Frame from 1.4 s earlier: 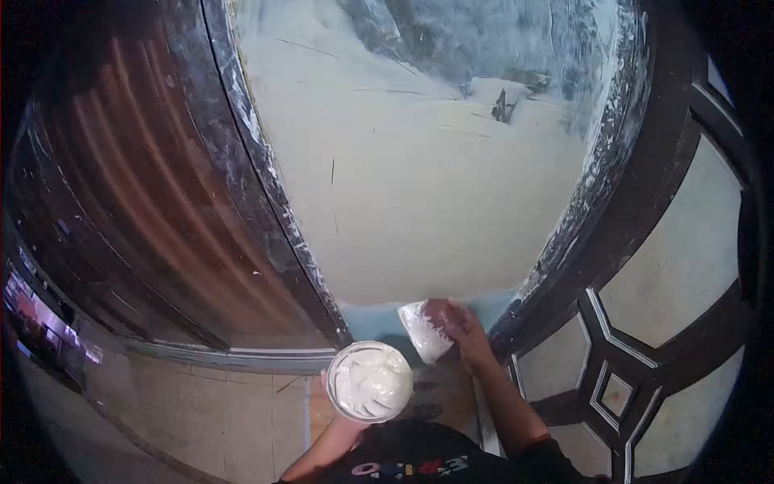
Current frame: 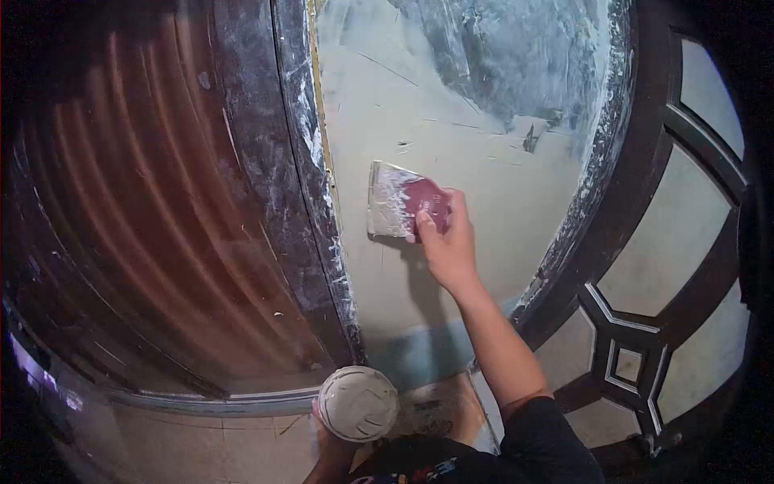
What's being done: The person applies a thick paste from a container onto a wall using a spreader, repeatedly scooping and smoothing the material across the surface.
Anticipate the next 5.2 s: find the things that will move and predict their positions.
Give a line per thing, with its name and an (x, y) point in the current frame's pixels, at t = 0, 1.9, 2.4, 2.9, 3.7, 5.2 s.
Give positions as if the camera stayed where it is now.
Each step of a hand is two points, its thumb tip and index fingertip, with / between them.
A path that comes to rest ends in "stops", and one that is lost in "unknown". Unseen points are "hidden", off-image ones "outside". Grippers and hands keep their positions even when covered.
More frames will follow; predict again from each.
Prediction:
round tub of white paste: (358, 404) (343, 411) (343, 413) (344, 414) (346, 417) (358, 418)
red plastic spreader: (405, 202) (464, 109) (445, 88) (445, 103) (398, 207) (429, 205)
right hand: (424, 211)/(432, 198) (476, 104)/(499, 98) (448, 81)/(480, 69) (454, 107)/(476, 90) (412, 240)/(397, 225) (429, 243)/(425, 228)

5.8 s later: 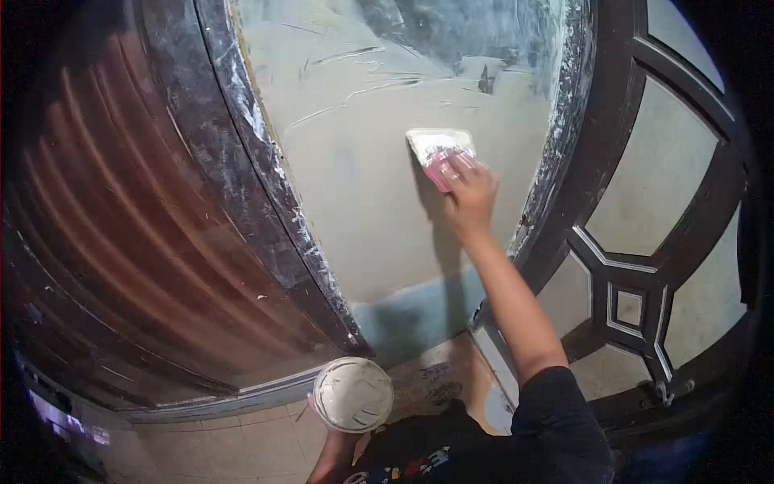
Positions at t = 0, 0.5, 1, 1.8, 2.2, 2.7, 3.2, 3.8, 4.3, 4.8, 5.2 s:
round tub of white paste: (353, 394) (357, 394) (375, 360) (416, 336) (432, 331) (458, 325) (454, 336) (442, 345) (412, 348) (406, 347) (405, 347)
red plastic spreader: (440, 155) (427, 283) (423, 300) (467, 280) (473, 285) (478, 281) (489, 261) (512, 102) (527, 95) (509, 90) (496, 167)
left hand: (305, 394)/(346, 367) (309, 394)/(345, 364) (318, 362)/(355, 327) (355, 349)/(400, 301) (395, 350)/(411, 302) (447, 342)/(439, 295) (416, 337)/(440, 313) (403, 347)/(427, 319) (370, 351)/(399, 322) (365, 349)/(395, 326) (364, 347)/(396, 322)
right hand: (448, 191)/(442, 169) (435, 297)/(432, 289) (438, 301)/(430, 291) (481, 273)/(479, 262) (486, 275)/(481, 259) (491, 268)/(484, 255) (501, 253)/(492, 248) (513, 134)/(507, 110) (531, 128)/(525, 103) (513, 130)/(505, 103) (498, 198)/(489, 178)

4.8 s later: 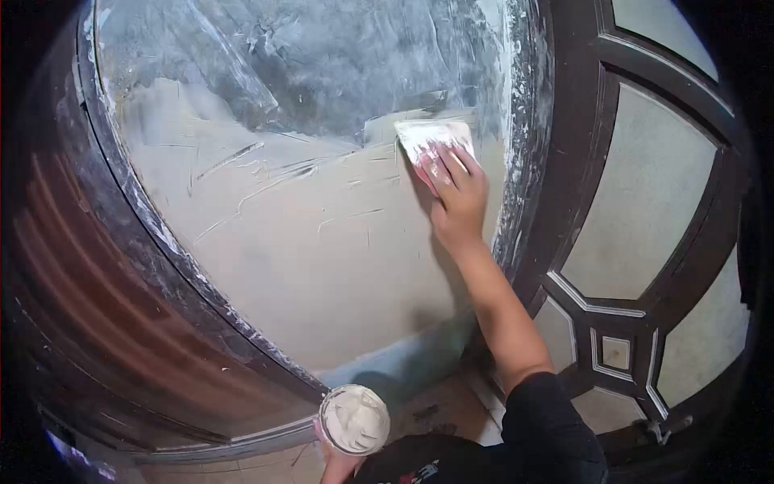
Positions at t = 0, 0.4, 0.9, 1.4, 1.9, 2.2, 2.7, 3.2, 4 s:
round tub of white paste: (354, 420) (350, 422) (350, 423) (354, 424) (353, 423) (353, 424) (348, 404) (371, 407) (355, 427)
red plastic spreader: (433, 148) (435, 236) (426, 263) (401, 263) (395, 198) (411, 327) (394, 352) (421, 317) (420, 299)
left hand: (312, 422)/(344, 399) (308, 423)/(343, 397) (310, 418)/(340, 393) (312, 426)/(343, 402) (308, 426)/(342, 398) (307, 425)/(340, 399) (289, 409)/(332, 370) (316, 413)/(358, 372) (308, 433)/(339, 401)
right hand: (444, 196)/(427, 167) (439, 270)/(425, 251) (426, 283)/(412, 274) (400, 291)/(388, 281) (396, 237)/(384, 221) (413, 347)/(401, 336) (413, 357)/(404, 343) (441, 328)/(429, 321) (430, 319)/(422, 308)

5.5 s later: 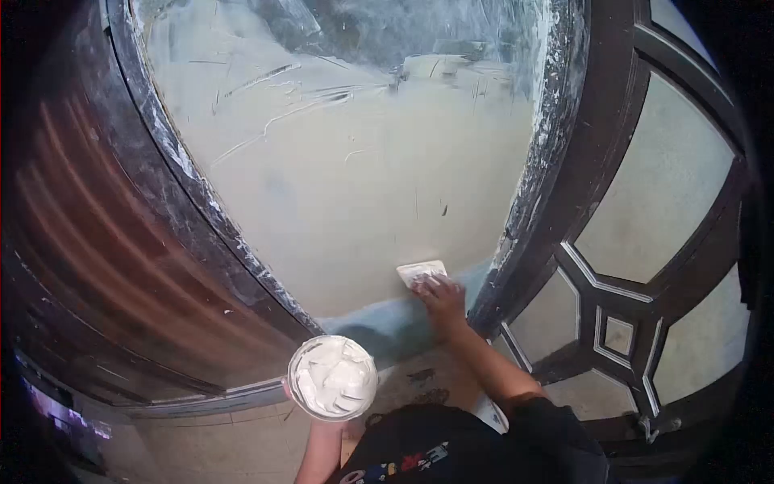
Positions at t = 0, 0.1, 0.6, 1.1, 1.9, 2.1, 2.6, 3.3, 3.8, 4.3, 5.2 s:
round tub of white paste: (333, 378) (333, 377) (346, 378) (359, 378) (367, 392) (358, 394) (344, 392) (322, 387) (309, 391) hidden hidden
red plastic spreader: (423, 277) (432, 243) (415, 287) (449, 221) (422, 280) (429, 270) (425, 279) (367, 238) (407, 170) (402, 239) (417, 188)
right hand: (421, 288)/(419, 282) (430, 271)/(423, 259) (413, 307)/(405, 296) (447, 247)/(433, 236) (421, 300)/(411, 289) (440, 289)/(428, 277) (425, 300)/(416, 288) (369, 263)/(359, 241) (402, 213)/(397, 185) (403, 271)/(388, 252) (419, 229)/(409, 214)

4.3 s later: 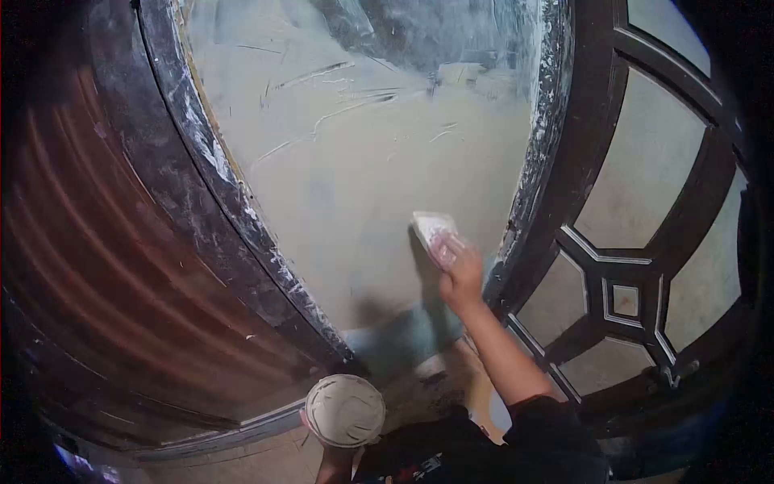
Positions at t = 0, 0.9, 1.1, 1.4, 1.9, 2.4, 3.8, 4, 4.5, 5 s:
round tub of white paste: hidden hidden hidden hidden hidden (455, 322) (460, 354) (456, 358) (450, 361) (425, 375)
red plastic spreader: (437, 236) (446, 186) (433, 296) (484, 191) (459, 296) (480, 270) (528, 137) (502, 143) (502, 123) (475, 237)
right hand: (440, 267)/(426, 249) (450, 225)/(442, 211) (436, 309)/(427, 298) (485, 221)/(478, 205) (465, 303)/(460, 295) (497, 266)/(487, 263) (530, 166)/(527, 150) (504, 173)/(501, 157) (503, 160)/(497, 140) (478, 262)/(472, 251)

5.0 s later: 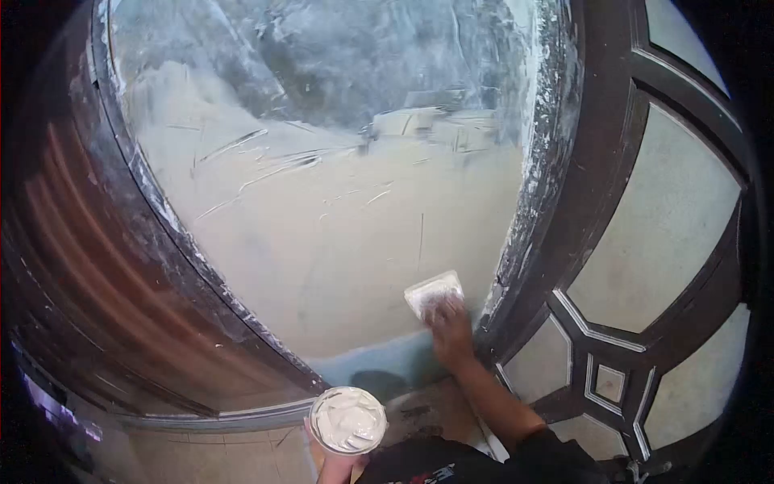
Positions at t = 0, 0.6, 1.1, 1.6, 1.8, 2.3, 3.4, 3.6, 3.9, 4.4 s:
round tub of white paste: (354, 420) (324, 426) (319, 424) (295, 433) (287, 421) (281, 413) (276, 421) stops
red plastic spreader: (434, 298) (397, 327) (325, 230) (368, 358) (336, 356) (316, 376) (364, 340) (292, 247) (294, 296) (348, 342)
right hand: (433, 324)/(426, 312) (398, 344)/(387, 334) (336, 280)/(319, 269) (381, 369)/(376, 362) (347, 356)/(347, 350) (333, 383)/(324, 373) (368, 358)/(361, 349) (306, 294)/(283, 280) (297, 323)/(286, 314) (356, 369)/(344, 360)

